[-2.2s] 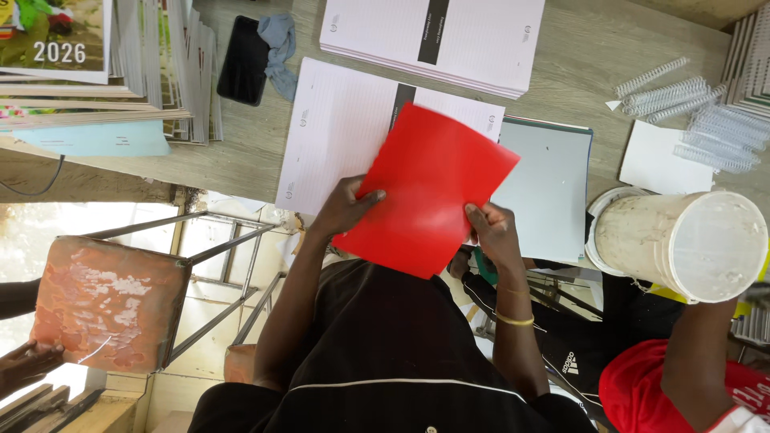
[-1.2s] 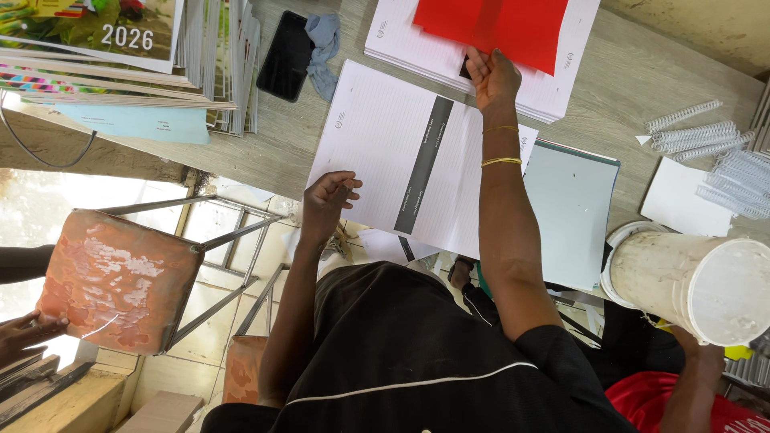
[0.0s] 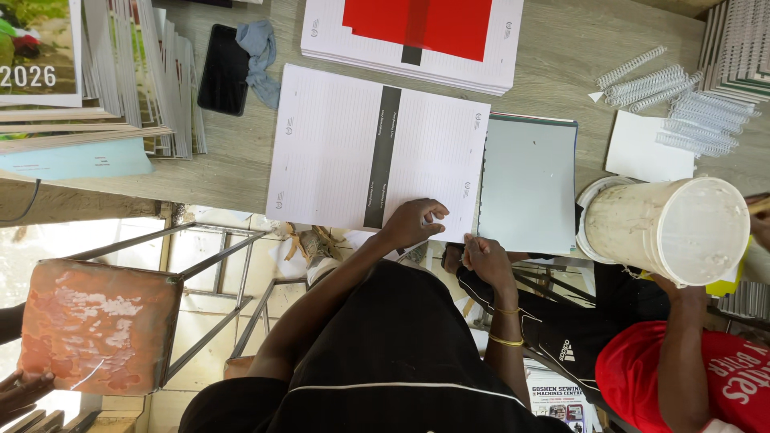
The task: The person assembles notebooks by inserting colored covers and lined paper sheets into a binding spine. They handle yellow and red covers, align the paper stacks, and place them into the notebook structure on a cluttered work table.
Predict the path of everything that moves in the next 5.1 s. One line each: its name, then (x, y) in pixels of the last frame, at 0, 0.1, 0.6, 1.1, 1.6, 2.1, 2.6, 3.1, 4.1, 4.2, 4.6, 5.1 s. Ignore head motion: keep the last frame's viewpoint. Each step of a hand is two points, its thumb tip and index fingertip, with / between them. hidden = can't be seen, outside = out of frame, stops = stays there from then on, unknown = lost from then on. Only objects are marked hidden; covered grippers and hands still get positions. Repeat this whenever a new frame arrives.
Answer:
left hand: (442, 228)/(445, 213) (441, 229)/(445, 214) (437, 225)/(445, 214) (442, 209)/(449, 205) (441, 219)/(445, 205) (441, 218)/(446, 204) (444, 229)/(451, 217) (443, 196)/(454, 194) (452, 180)/(445, 153) (452, 182)/(445, 151) stops
right hand: (467, 235)/(463, 261) (468, 234)/(463, 259) (461, 224)/(460, 248) (426, 231)/(431, 244) (464, 239)/(453, 262) (466, 237)/(458, 251) (467, 232)/(463, 261) (432, 226)/(439, 242) (424, 241)/(435, 250) (425, 243)/(437, 252) (428, 246)/(445, 257) (427, 246)/(445, 258)

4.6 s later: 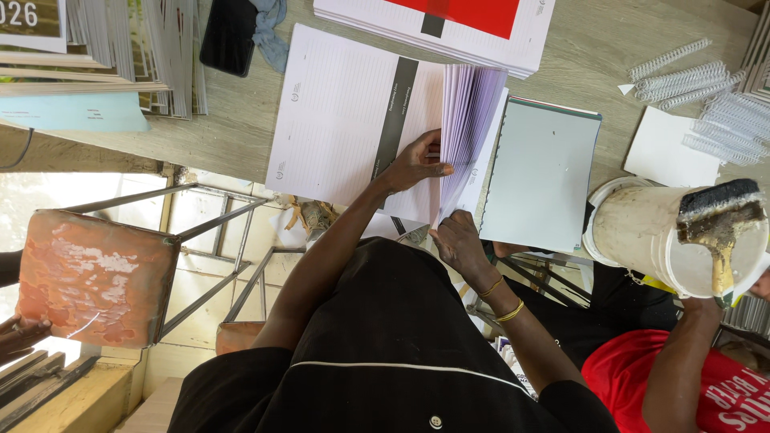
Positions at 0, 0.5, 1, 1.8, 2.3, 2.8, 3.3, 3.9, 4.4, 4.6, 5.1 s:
left hand: (455, 171)/(455, 130) (454, 167)/(455, 133) (452, 164)/(454, 135) (454, 171)/(445, 114) (453, 172)/(443, 114) (451, 168)/(441, 112) (449, 162)/(432, 104) (448, 173)/(440, 120) (449, 172)/(440, 120) (447, 170)/(438, 119) (441, 157)/(441, 116)

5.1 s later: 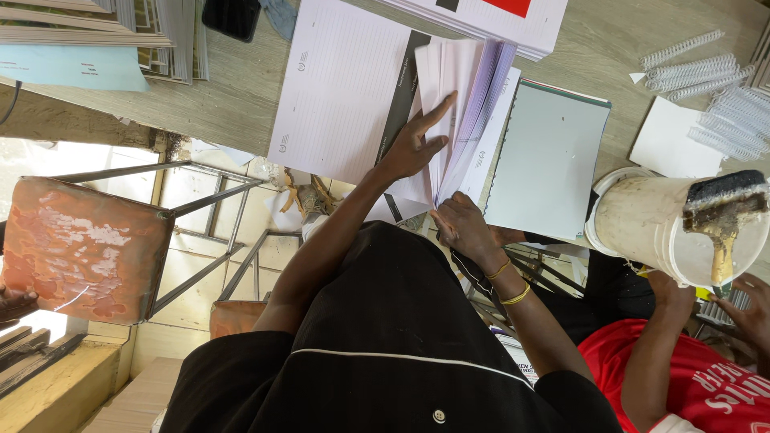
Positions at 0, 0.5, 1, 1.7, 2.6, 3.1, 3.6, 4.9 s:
left hand: (453, 135)/(455, 93) (461, 151)/(455, 94) (458, 148)/(450, 94) (456, 146)/(450, 95) (458, 149)/(452, 97) (450, 141)/(445, 99) (439, 134)/(438, 83) (463, 148)/(457, 103)
right hand: (430, 213)/(445, 224) (430, 214)/(446, 227) (430, 214)/(446, 228) (430, 215)/(445, 227) (428, 215)/(445, 226) (431, 215)/(446, 225) (474, 194)/(458, 218) (432, 215)/(447, 224)

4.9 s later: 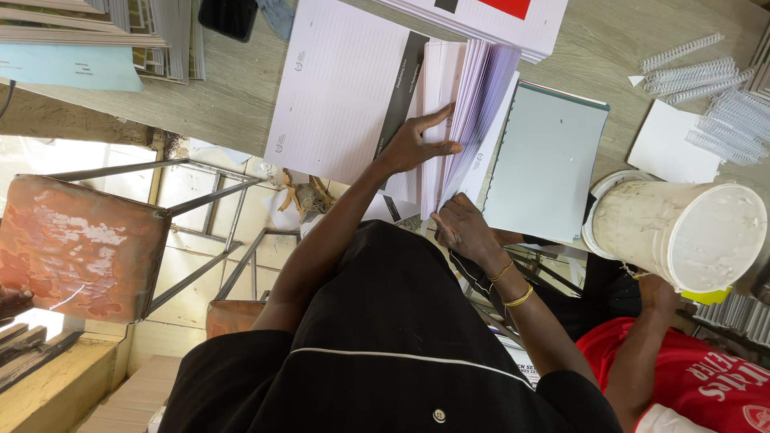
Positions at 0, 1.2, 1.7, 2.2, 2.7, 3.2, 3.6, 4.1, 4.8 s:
left hand: (460, 150)/(455, 104) (459, 147)/(454, 103) (458, 135)/(458, 96) (460, 153)/(455, 103) (455, 149)/(450, 106) (458, 149)/(453, 102) (456, 135)/(469, 112) (464, 154)/(454, 93) (464, 153)/(456, 95)

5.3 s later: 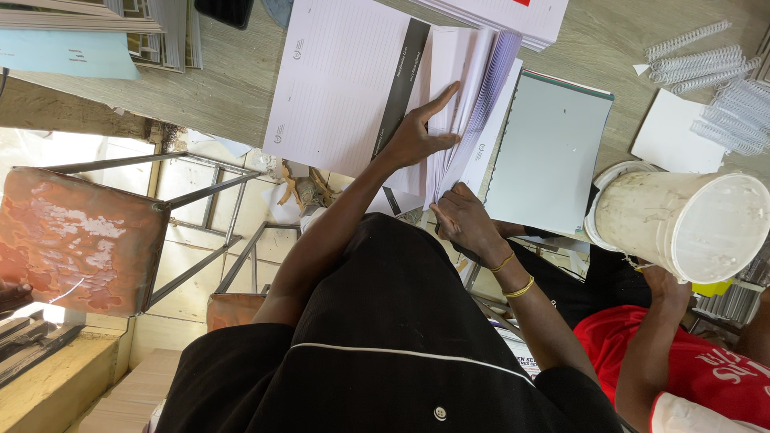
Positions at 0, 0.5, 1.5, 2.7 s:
left hand: (463, 138)/(460, 82) (438, 127)/(438, 79) (458, 129)/(454, 86) (443, 123)/(461, 93)
right hand: (430, 208)/(443, 216) (480, 191)/(465, 212) (429, 205)/(443, 218) (428, 207)/(443, 215)

